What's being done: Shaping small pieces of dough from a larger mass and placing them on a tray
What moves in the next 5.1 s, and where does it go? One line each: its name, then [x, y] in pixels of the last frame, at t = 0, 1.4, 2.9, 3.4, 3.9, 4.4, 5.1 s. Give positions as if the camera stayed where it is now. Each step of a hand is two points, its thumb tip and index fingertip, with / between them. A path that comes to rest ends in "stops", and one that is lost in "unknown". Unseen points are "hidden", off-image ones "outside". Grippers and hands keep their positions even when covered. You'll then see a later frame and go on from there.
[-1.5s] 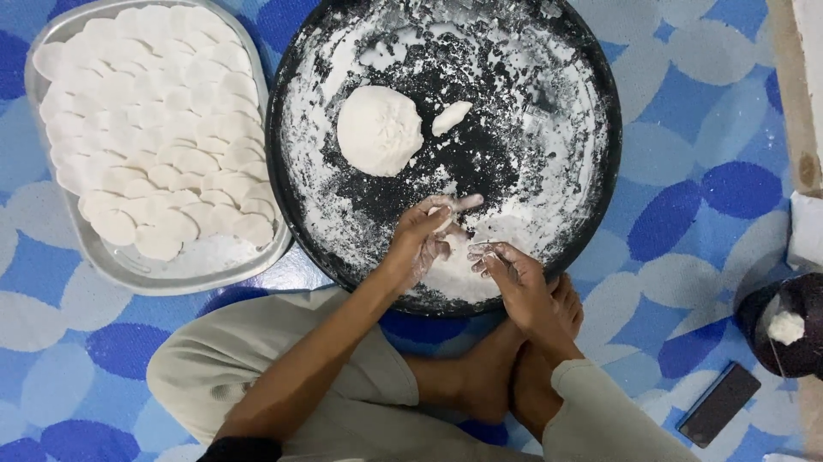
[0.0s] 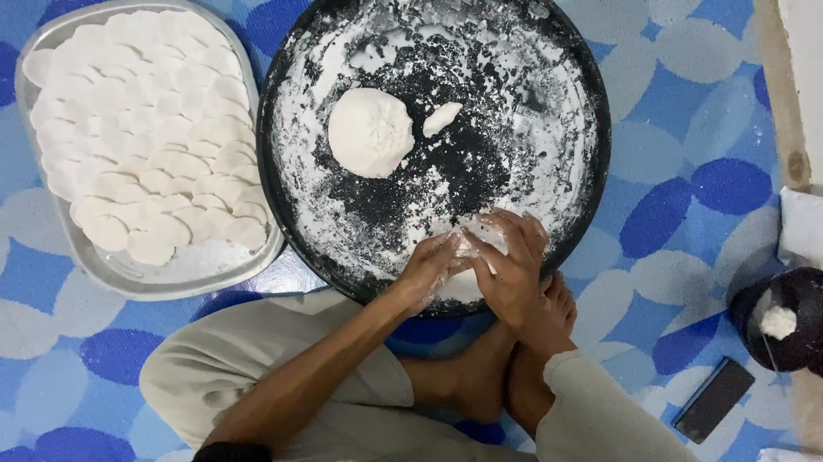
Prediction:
small round piece of white dough: [463, 244] [478, 254] [478, 247] [475, 246] [480, 246] stops
left hand: [449, 237]/[460, 238] [466, 254]/[479, 249] [477, 237]/[482, 250] [474, 238]/[478, 251] [475, 237]/[482, 249] [477, 236]/[483, 239] [479, 236]/[481, 253]
right hand: [463, 245]/[461, 231] [457, 264]/[465, 234] [468, 262]/[485, 222] [463, 268]/[473, 223] [472, 255]/[478, 227] [465, 260]/[473, 228] [465, 262]/[474, 224]

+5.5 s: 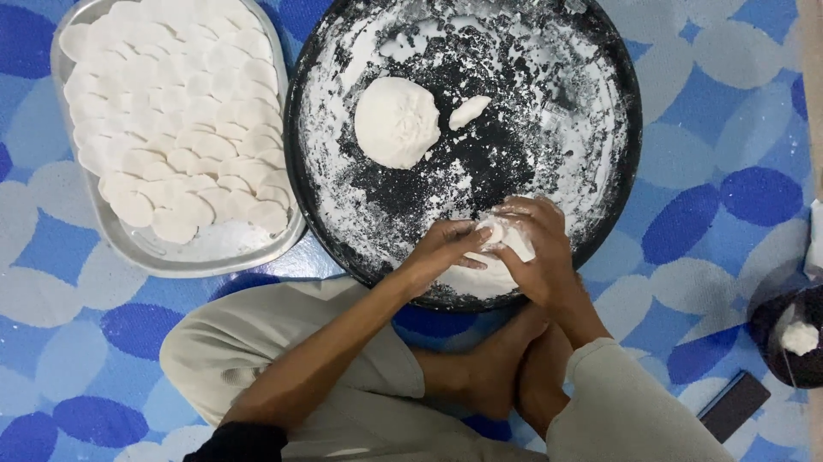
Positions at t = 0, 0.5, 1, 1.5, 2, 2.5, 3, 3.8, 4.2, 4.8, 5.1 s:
small round piece of white dough: [491, 234] [478, 219] [505, 187] [505, 182] [499, 172] [502, 178] [468, 201] [488, 182] [483, 176] [493, 190] [489, 196]
left hand: [490, 229]/[495, 240] [481, 233]/[468, 224] [440, 190]/[444, 200] [442, 188]/[448, 197] [440, 188]/[446, 193] [442, 191]/[451, 189] [435, 187]/[445, 186] [443, 194]/[445, 180] [461, 211]/[466, 181] [478, 197]/[484, 180] [481, 191]/[480, 184]
right hand: [482, 248]/[495, 215] [497, 229]/[491, 207] [504, 190]/[514, 173] [507, 193]/[517, 173] [498, 192]/[508, 168] [508, 179]/[514, 166] [474, 205]/[479, 194] [483, 198]/[489, 180] [492, 178]/[488, 174] [497, 188]/[499, 184] [493, 207]/[495, 191]

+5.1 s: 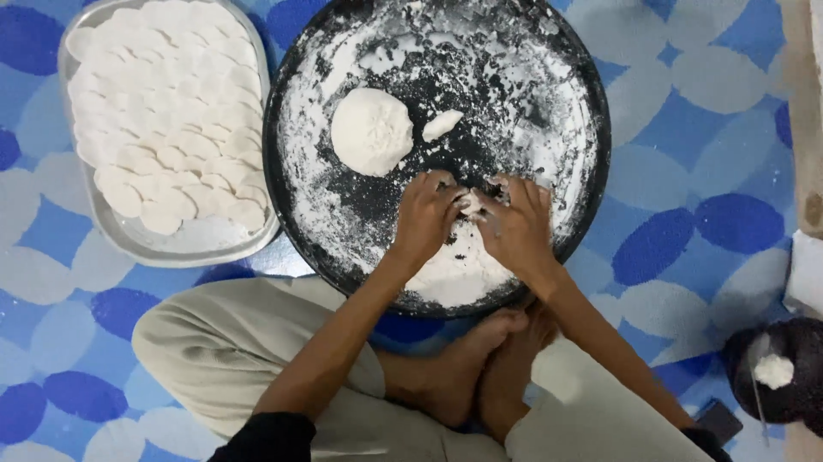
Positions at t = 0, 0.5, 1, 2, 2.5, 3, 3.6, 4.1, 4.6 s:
small round piece of white dough: [469, 203] [467, 199] [474, 195] [467, 184] [463, 185] [457, 180] [463, 186] stops
left hand: [463, 198]/[462, 192] [460, 203]/[460, 194] [464, 198]/[463, 191] [462, 184]/[459, 184] [459, 200]/[457, 176] [448, 183]/[449, 172] [460, 190]/[457, 179] [439, 191]/[449, 165] [462, 178]/[454, 180]
right hand: [472, 213]/[474, 198] [476, 205]/[477, 197] [486, 192]/[486, 195] [478, 181]/[478, 185] [479, 183]/[483, 175] [465, 191]/[465, 175] [471, 178]/[469, 184] [476, 190]/[473, 175] [469, 178]/[473, 180]

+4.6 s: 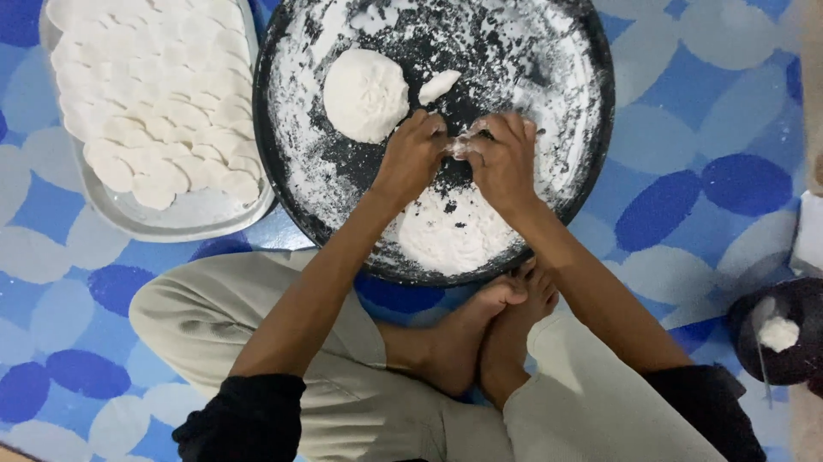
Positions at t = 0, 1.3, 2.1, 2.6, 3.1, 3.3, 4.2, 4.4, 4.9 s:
left hand: [455, 143]/[448, 146] [453, 173]/[455, 151] [449, 155]/[449, 146] [450, 148]/[446, 146] [450, 152]/[453, 147] [449, 156]/[450, 149] [438, 163]/[446, 142] [442, 155]/[451, 139] [454, 149]/[457, 127]
right hand: [463, 142]/[467, 145] [463, 156]/[476, 145] [459, 155]/[463, 150] [466, 150]/[468, 142] [461, 147]/[463, 149] [465, 156]/[459, 155] [475, 164]/[466, 134] [474, 164]/[467, 143] [475, 154]/[476, 140]

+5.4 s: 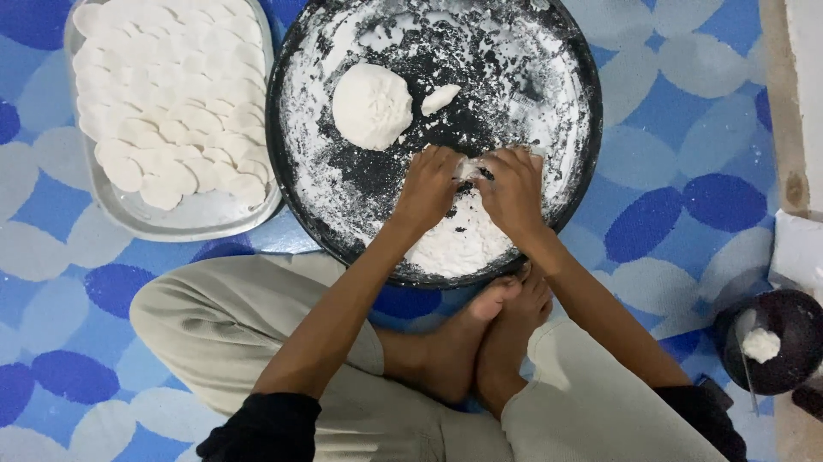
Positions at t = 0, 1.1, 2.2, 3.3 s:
right hand: [478, 177]/[478, 165] [486, 179]/[485, 157] [476, 158]/[469, 161] [475, 181]/[477, 169]

